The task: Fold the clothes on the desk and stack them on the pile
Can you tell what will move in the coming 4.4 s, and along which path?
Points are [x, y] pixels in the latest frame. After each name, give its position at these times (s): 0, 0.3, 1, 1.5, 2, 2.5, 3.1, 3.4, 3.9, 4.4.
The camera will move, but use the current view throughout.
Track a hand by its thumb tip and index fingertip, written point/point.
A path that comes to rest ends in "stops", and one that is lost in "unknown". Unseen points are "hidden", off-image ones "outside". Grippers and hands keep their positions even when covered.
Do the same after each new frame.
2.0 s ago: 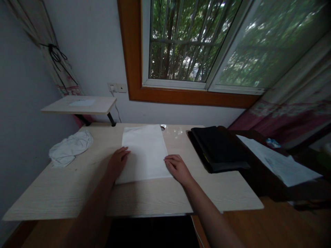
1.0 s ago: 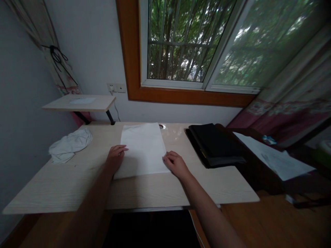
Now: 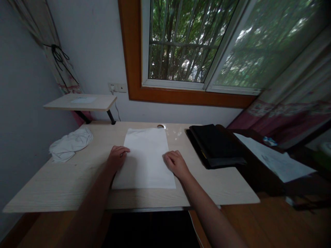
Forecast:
folded white garment: [146, 156] [146, 158] [146, 165] [146, 166] [146, 166] [146, 166] [146, 166] [146, 166] [146, 167] [146, 153]
left hand: [125, 153]/[129, 153] [126, 153]/[129, 155] [141, 153]/[144, 145] [139, 144]/[138, 137] [137, 144]/[136, 137] [129, 143]/[129, 137] [117, 163]/[125, 156] [118, 178]/[131, 171] [122, 187]/[130, 178] [123, 151]/[122, 151]
right hand: [166, 157]/[163, 159] [166, 156]/[162, 157] [164, 160]/[162, 162] [159, 153]/[156, 151] [145, 143]/[147, 135] [163, 142]/[164, 136] [174, 165]/[168, 155] [174, 179]/[165, 171] [173, 179]/[168, 178] [170, 145]/[168, 148]

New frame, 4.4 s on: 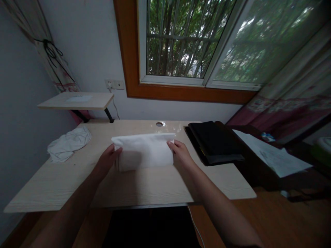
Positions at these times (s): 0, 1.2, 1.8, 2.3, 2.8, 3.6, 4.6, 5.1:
folded white garment: [144, 152] [147, 163] stops
left hand: [122, 150]/[120, 149] [126, 152]/[119, 143] [143, 156]/[145, 149] [134, 157]/[134, 149] [127, 159]/[131, 150] [136, 162]/[136, 152] [123, 179]/[126, 166] [122, 180]/[130, 170]
right hand: [168, 143]/[166, 146] [168, 152]/[170, 143] [149, 158]/[150, 148] [157, 158]/[160, 148] [163, 159]/[163, 148] [153, 168]/[155, 156] [172, 182]/[168, 171] [174, 180]/[168, 175]

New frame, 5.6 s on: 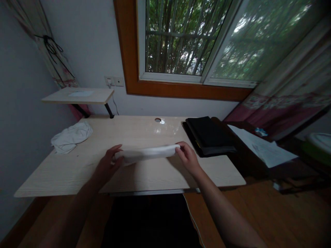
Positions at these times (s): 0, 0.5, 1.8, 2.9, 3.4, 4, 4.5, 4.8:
folded white garment: [147, 154] [146, 154] [145, 128] [145, 147] stops
left hand: [121, 157]/[120, 147] [126, 139]/[122, 134] [122, 136]/[121, 123] [135, 141]/[133, 135] [118, 143]/[116, 137] [137, 142]/[135, 136] [128, 144]/[127, 137] [123, 144]/[124, 138]
right hand: [176, 149]/[175, 148] [166, 134]/[166, 137] [168, 131]/[168, 129] [151, 140]/[152, 133] [171, 140]/[171, 133] [148, 142]/[150, 134] [162, 144]/[163, 136] [169, 145]/[167, 140]

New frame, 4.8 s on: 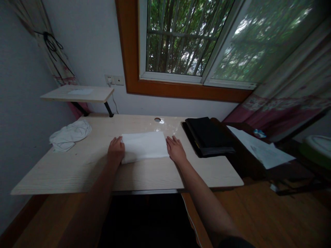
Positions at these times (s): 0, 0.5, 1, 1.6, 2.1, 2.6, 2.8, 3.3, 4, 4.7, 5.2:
folded white garment: [145, 146] [145, 146] [145, 146] [145, 146] [145, 142] [147, 147] [146, 147] [145, 151] [149, 152] stops
left hand: [122, 143]/[124, 137] [121, 143]/[122, 137] [121, 142]/[122, 137] [137, 160]/[138, 152] [124, 146]/[125, 140] [128, 146]/[129, 139] [129, 146]/[129, 138] [136, 140]/[128, 132] [140, 137]/[131, 127] stops
right hand: [168, 144]/[166, 139] [172, 143]/[167, 139] [169, 145]/[162, 144] [168, 147]/[161, 144] [166, 150]/[159, 150] [165, 146]/[160, 143] [163, 147]/[159, 145] [161, 151]/[160, 157] [164, 144]/[163, 144] [161, 143]/[161, 139] [159, 146]/[157, 147]

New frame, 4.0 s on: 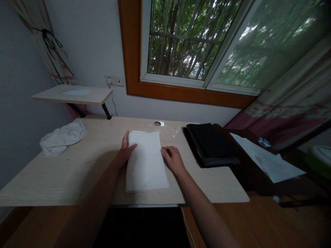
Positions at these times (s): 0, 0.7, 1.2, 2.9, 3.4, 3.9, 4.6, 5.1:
folded white garment: [146, 160] [147, 161] [147, 161] [210, 139] [212, 138] stops
left hand: [138, 144]/[128, 132] [136, 143]/[131, 134] [137, 144]/[130, 133] [138, 147]/[139, 135] [139, 147]/[140, 137] [139, 148]/[141, 139] stops
right hand: [163, 151]/[163, 151] [160, 151]/[161, 146] [158, 154]/[155, 155] [219, 140]/[217, 135] unknown

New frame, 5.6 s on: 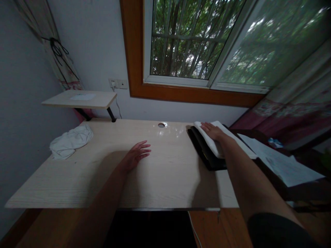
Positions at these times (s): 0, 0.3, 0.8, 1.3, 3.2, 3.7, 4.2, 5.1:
crumpled white garment: [71, 142] [71, 142] [71, 142] [71, 142] [71, 142] [71, 142] [73, 138] [154, 155]
left hand: [143, 149]/[146, 142] [144, 149]/[146, 142] [144, 149]/[147, 142] [143, 149]/[147, 142] [141, 147]/[143, 143] [113, 138]/[115, 135] [89, 141]/[76, 137] [139, 154]/[143, 145]
right hand: [202, 126]/[202, 123] [201, 129]/[201, 125] [203, 150]/[202, 136] [192, 136]/[194, 127] [172, 154]/[167, 152] [173, 154]/[168, 153] [173, 154]/[168, 153] [171, 156]/[166, 152]

